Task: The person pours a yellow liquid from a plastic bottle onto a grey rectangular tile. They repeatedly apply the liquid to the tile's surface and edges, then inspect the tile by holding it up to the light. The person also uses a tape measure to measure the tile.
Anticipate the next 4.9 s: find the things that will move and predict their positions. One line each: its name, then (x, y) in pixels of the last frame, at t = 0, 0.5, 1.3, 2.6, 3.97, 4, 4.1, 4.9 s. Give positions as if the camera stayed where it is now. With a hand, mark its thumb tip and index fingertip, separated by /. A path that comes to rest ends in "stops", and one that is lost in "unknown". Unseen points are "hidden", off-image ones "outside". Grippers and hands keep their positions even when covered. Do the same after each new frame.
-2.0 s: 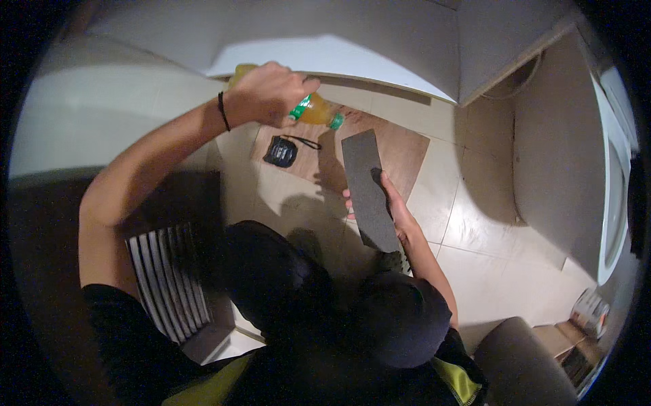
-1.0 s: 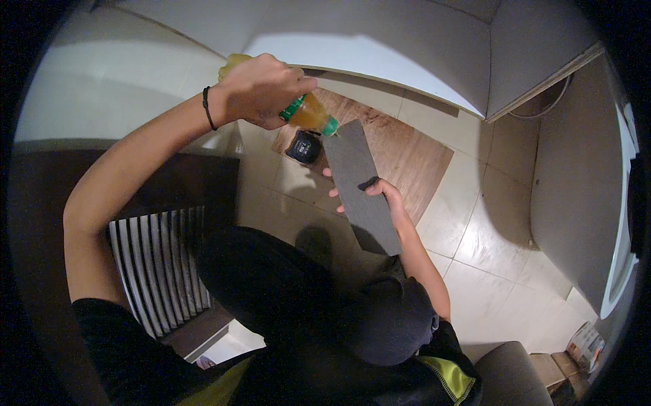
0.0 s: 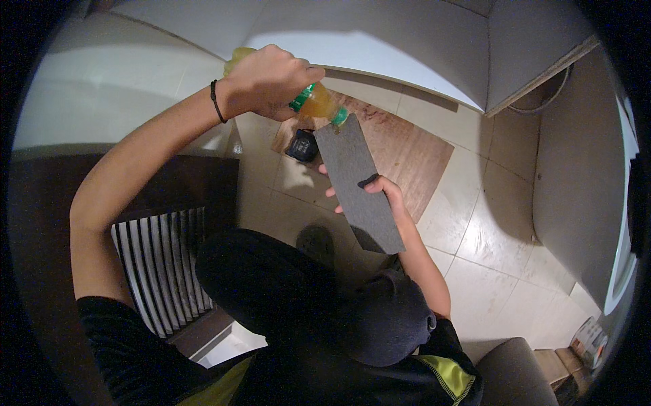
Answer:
plastic bottle of yellow liquid with green cap: (289, 91) (271, 98) (261, 103) (266, 90) (268, 132) (264, 130) (266, 128) (288, 113)
grey rectangular tile: (359, 184) (359, 186) (362, 185) (357, 185) (539, 26) (540, 21) (544, 10) hidden
left hand: (290, 105)/(306, 79) (273, 113)/(293, 84) (256, 118)/(274, 90) (262, 104)/(279, 77) (298, 148)/(282, 121) (294, 143)/(280, 118) (280, 140)/(274, 116) (307, 124)/(295, 112)

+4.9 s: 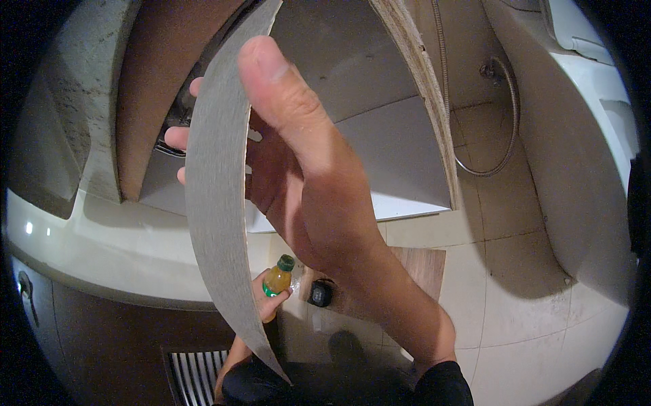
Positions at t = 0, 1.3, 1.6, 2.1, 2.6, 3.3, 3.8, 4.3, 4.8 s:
plastic bottle of yellow liquid with green cap: (274, 287) (276, 289) (277, 289) (279, 289) (269, 320) (282, 291) (271, 323) (278, 296) (277, 297)
grey rectangular tile: (217, 178) (196, 218) (280, 195) (345, 122) (249, 225) (335, 164) (269, 232) (311, 141) (254, 197)
right hand: (275, 41)/(239, 45) (201, 121)/(199, 93) (337, 92)/(252, 106) (367, 6)/(259, 58) (234, 204)/(213, 165) outside/(257, 34) (298, 193)/(244, 138) (344, 25)/(252, 67) (242, 231)/(236, 144)

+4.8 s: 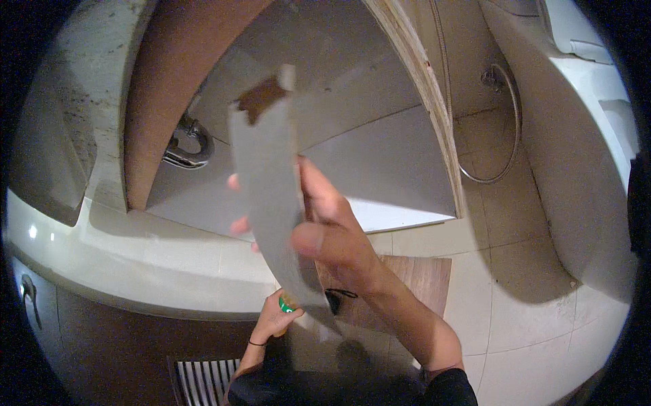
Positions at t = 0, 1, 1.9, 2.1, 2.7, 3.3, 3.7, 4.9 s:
plastic bottle of yellow liquid with green cap: (287, 304) (288, 307) (289, 309) (291, 309) (288, 309) (291, 309) (293, 308) (300, 311)
grey rectangular tile: (275, 203) (232, 66) (320, 161) (364, 168) (351, 146) (349, 133) (362, 139) (318, 232)
left hand: (304, 310)/(297, 298) (302, 315)/(293, 301) (301, 319)/(291, 305) (302, 318)/(294, 307) (302, 319)/(292, 308) (304, 318)/(294, 307) (306, 319)/(298, 307) (312, 321)/(304, 305)
right hand: (268, 233)/(254, 154) (217, 84)/outside (382, 103)/(289, 77) (424, 57)/(319, 65) (417, 81)/(290, 87) (398, 79)/(296, 100) (409, 74)/(307, 92) (351, 127)/(261, 145)

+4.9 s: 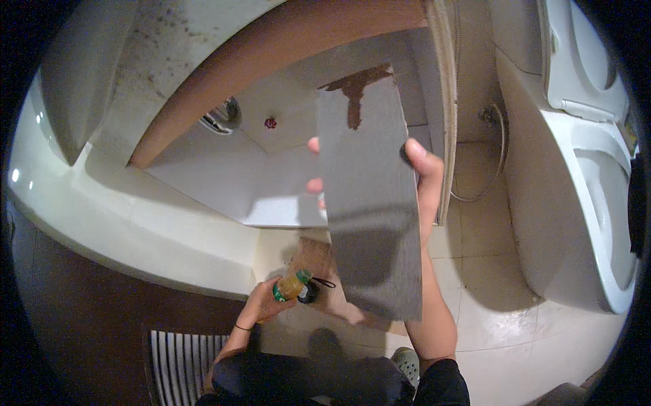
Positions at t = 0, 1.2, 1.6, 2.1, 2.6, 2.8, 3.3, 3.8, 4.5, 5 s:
plastic bottle of yellow liquid with green cap: (285, 290) (297, 252) (318, 238) (310, 234) (301, 228) (300, 228) (292, 228) (280, 230) (217, 245) (224, 247)
grey rectangular tile: (370, 193) (365, 276) (379, 306) (370, 301) (361, 297) (361, 297) (359, 295) (356, 291) (271, 189) (233, 148)
left hand: (296, 301)/(288, 285) (308, 259)/(300, 241) (321, 250)/(330, 229) (308, 247)/(323, 228) (297, 239)/(314, 216) (297, 239)/(313, 215) (288, 242)/(303, 218) (279, 240)/(288, 220) (235, 242)/(231, 232) (238, 245)/(231, 235)
right hand: (415, 128)/(333, 123) (379, 240)/(352, 230) (393, 277)/(362, 273) (380, 271)/(349, 270) (371, 268)/(339, 266) (371, 267)/(339, 265) (371, 266)/(337, 263) (364, 268)/(332, 265) (285, 193)/(274, 147) (266, 113)/(249, 101)

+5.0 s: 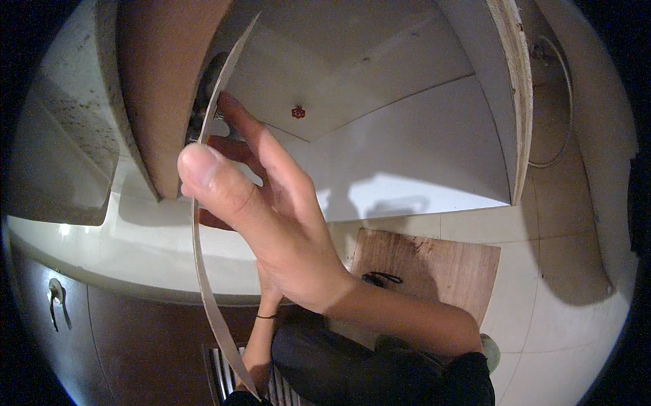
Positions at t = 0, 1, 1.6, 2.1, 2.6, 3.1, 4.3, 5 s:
plastic bottle of yellow liquid with green cap: (274, 261) (290, 261) (291, 297) (285, 268) hidden hidden (290, 268) (268, 264)
grey rectangular tile: (198, 198) (310, 160) (244, 177) (290, 169) (269, 147) (299, 211) (207, 207) (310, 265)
left hand: (290, 255)/(283, 243) (306, 258)/(295, 249) (303, 263)/(290, 250) (303, 262)/(292, 247) (309, 264)/(298, 246) (312, 261)/(299, 241) (299, 268)/(289, 252) (283, 261)/(272, 253)
right hand: (191, 154)/(221, 113) (319, 91)/(257, 136) (247, 161)/(220, 134) (287, 151)/(252, 131) (279, 150)/(243, 103) (317, 203)/(260, 166) (196, 173)/(192, 159) (315, 244)/(284, 233)

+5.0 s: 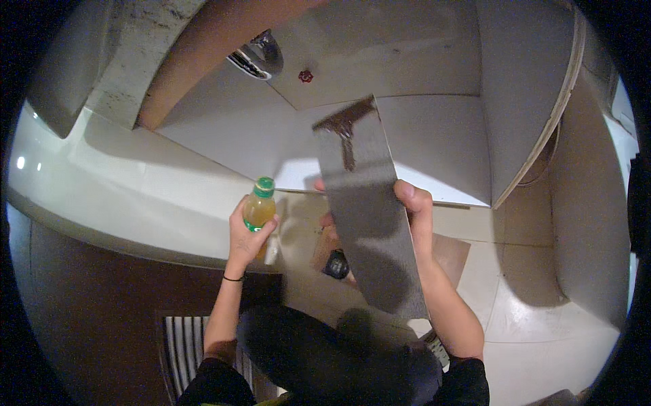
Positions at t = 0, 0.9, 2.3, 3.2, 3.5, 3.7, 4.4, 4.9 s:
plastic bottle of yellow liquid with green cap: (256, 218) (289, 175) (287, 175) (289, 176) (305, 168) (306, 167) (302, 173) (290, 177)
grey rectangular tile: (368, 208) (396, 247) (376, 263) (379, 259) (381, 260) (388, 259) (394, 258) (394, 255)
left hand: (275, 217)/(262, 207) (291, 187)/(298, 155) (288, 185)/(298, 157) (289, 185)/(301, 159) (295, 180)/(308, 153) (302, 183)/(319, 151) (299, 183)/(308, 160) (286, 183)/(299, 165)
right hand: (399, 181)/(329, 174) (423, 230)/(370, 230) (378, 224)/(339, 226) (385, 224)/(345, 231) (392, 223)/(347, 230) (401, 221)/(355, 228) (412, 217)/(362, 227) (411, 215)/(359, 223)

